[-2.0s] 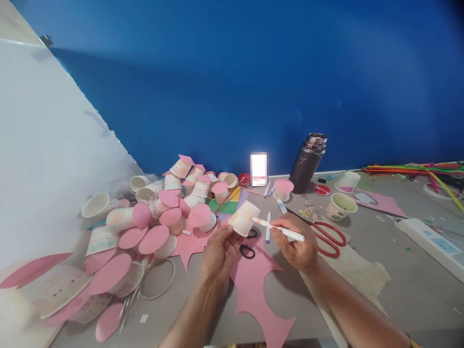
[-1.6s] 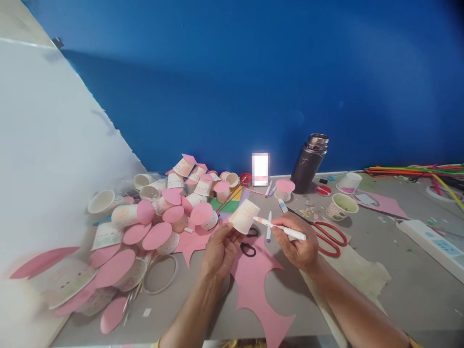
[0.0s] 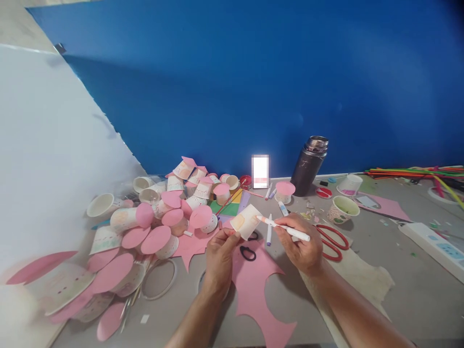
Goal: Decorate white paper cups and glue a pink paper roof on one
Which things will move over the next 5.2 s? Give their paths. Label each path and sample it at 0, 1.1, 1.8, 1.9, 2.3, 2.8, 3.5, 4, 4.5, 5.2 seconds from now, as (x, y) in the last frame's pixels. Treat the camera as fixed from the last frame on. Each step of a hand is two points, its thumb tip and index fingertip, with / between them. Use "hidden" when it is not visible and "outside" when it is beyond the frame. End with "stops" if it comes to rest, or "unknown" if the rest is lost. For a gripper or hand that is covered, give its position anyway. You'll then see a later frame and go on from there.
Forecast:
white marker with peach tip: (284, 229) (284, 230) (282, 235) (282, 233) (279, 234) (283, 232) (284, 231) (283, 235) (282, 215) (287, 210)
left hand: (239, 230)/(237, 237) (240, 232)/(237, 239) (241, 232)/(237, 238) (241, 232)/(238, 238) (240, 232)/(237, 238) (238, 231)/(232, 234) (235, 230)/(230, 234) (235, 231)/(231, 234) (245, 238)/(243, 243) (239, 235)/(237, 238)
right hand: (278, 224)/(275, 226) (278, 226)/(275, 228) (275, 230)/(272, 231) (275, 229)/(272, 230) (274, 231)/(270, 232) (279, 229)/(274, 231) (278, 227)/(275, 230) (278, 233)/(273, 231) (273, 217)/(272, 205) (277, 215)/(278, 202)

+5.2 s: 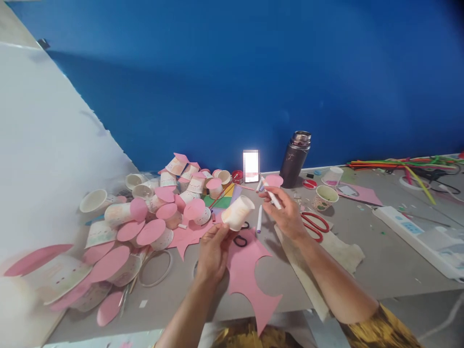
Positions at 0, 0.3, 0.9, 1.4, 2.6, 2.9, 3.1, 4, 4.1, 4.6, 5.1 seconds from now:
white paper cup: (238, 213) (227, 205) (226, 202) (224, 201) (229, 200) (230, 203) (230, 202) (230, 203) (230, 204) (231, 203) (233, 201)
white marker with peach tip: (273, 197) (275, 197) (249, 226) stops
white marker with purple end: (260, 218) (260, 218) (260, 218) (260, 220) (261, 216) (258, 221) (252, 221) (247, 226) (249, 225) (252, 223) (253, 224)
left hand: (230, 222)/(229, 226) (217, 216)/(218, 212) (216, 210)/(216, 208) (215, 209)/(216, 206) (233, 208)/(230, 213) (233, 213)/(233, 216) (234, 215)/(233, 218) (235, 216)/(235, 218) (235, 216)/(235, 218) (232, 215)/(232, 215) (230, 212)/(229, 212)
right hand: (265, 203)/(265, 192) (271, 198)/(267, 194) (265, 209)/(258, 203) (265, 218)/(258, 220) (260, 205)/(259, 205) (256, 213)/(255, 212) (254, 215)/(253, 213) (250, 216)/(248, 217) (251, 215)/(250, 215) (254, 214)/(252, 215) (256, 214)/(253, 215)

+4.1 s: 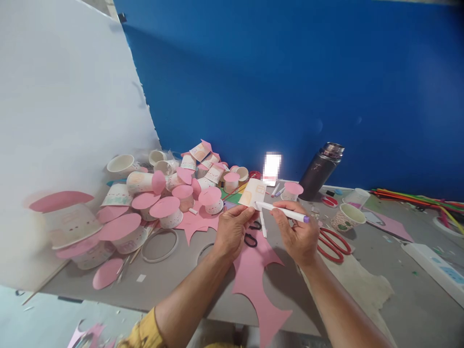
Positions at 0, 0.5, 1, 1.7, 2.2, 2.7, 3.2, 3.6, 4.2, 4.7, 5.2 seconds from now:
white paper cup: (253, 193) (255, 194) (255, 193) (256, 193) (271, 208) (274, 207) (258, 193) (260, 195) (259, 195) stops
white marker with purple end: (283, 212) (287, 210) (289, 211) (299, 209) (300, 198) (300, 197) (292, 216) (289, 216) (288, 215) (287, 219) (293, 213)
left hand: (258, 207)/(255, 210) (254, 205)/(252, 206) (249, 204)/(249, 203) (244, 204)/(244, 201) (253, 211)/(253, 211) (250, 201)/(266, 201) (234, 195)/(249, 189) (238, 196)/(251, 199) (236, 196)/(251, 190) (228, 196)/(247, 191) (224, 197)/(244, 193)
right hand: (277, 208)/(274, 209) (279, 208)/(276, 209) (282, 208)/(278, 209) (291, 205)/(286, 203) (287, 194)/(286, 187) (288, 193)/(288, 186) (280, 211)/(273, 208) (277, 211)/(273, 210) (276, 212)/(273, 213) (276, 211)/(274, 213) (280, 208)/(278, 210)

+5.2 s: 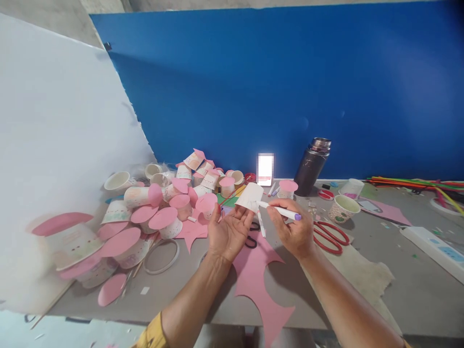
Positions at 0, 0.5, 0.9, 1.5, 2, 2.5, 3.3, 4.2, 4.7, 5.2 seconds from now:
white paper cup: (250, 197) (250, 198) (256, 202) (265, 204) (251, 196) (251, 196) (250, 197) (255, 203) (258, 196) (248, 194)
white marker with purple end: (280, 211) (278, 214) (292, 193) (291, 190) (277, 216) (276, 214) (280, 213) (296, 192) (283, 197) (275, 205)
left hand: (219, 202)/(238, 196) (219, 203)/(239, 198) (226, 202)/(245, 199) (234, 202)/(256, 197) (227, 201)/(241, 194) (225, 201)/(242, 194) (221, 203)/(241, 197) (229, 201)/(245, 195) (271, 235)/(268, 216) unknown
right hand: (271, 207)/(269, 209) (269, 209)/(267, 211) (285, 194)/(282, 184) (283, 190)/(284, 182) (268, 212)/(262, 212) (266, 211)/(264, 212) (269, 209)/(266, 212) (289, 188)/(283, 185) (280, 199)/(275, 189) (277, 218)/(269, 214)

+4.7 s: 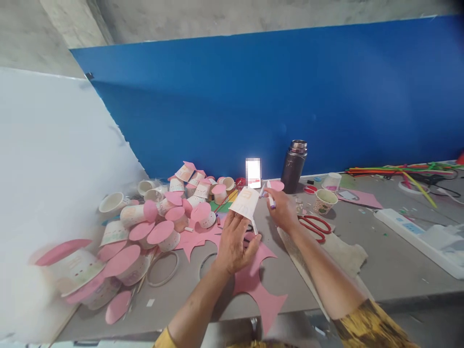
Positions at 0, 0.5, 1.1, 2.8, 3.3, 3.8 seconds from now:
white paper cup: (245, 202) (237, 201) (230, 199) hidden hidden (199, 213)
white marker with purple end: (270, 198) (265, 207) (261, 218) stops
right hand: (268, 201)/(263, 192) (268, 219)/(261, 215) (272, 195)/(269, 198) (283, 199)/(290, 211) (290, 231)/(295, 246) (287, 237)/(294, 251)

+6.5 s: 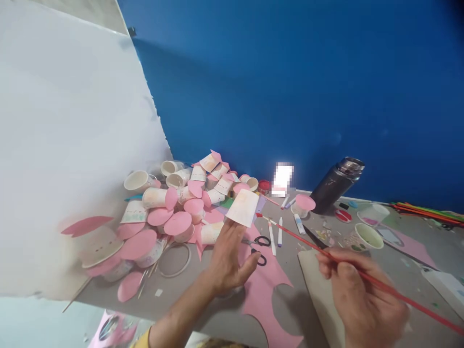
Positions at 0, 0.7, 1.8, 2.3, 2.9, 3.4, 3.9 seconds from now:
white paper cup: (243, 208) (253, 218) (255, 220) (256, 221) (254, 224) (256, 223) (261, 225)
long red paintbrush: (355, 270) (377, 291) (372, 290) (378, 294) (385, 296) stops
left hand: (255, 253)/(256, 222) (257, 259)/(264, 232) (258, 264)/(266, 240) (262, 266)/(270, 234) (261, 264)/(270, 234) (262, 260)/(264, 243) (264, 259)/(268, 232)
right hand: (343, 264)/(333, 256) (338, 265)/(329, 258) (333, 265)/(324, 258) (338, 267)/(328, 261) (347, 271)/(336, 264) (346, 271)/(335, 265) (346, 273)/(335, 268)

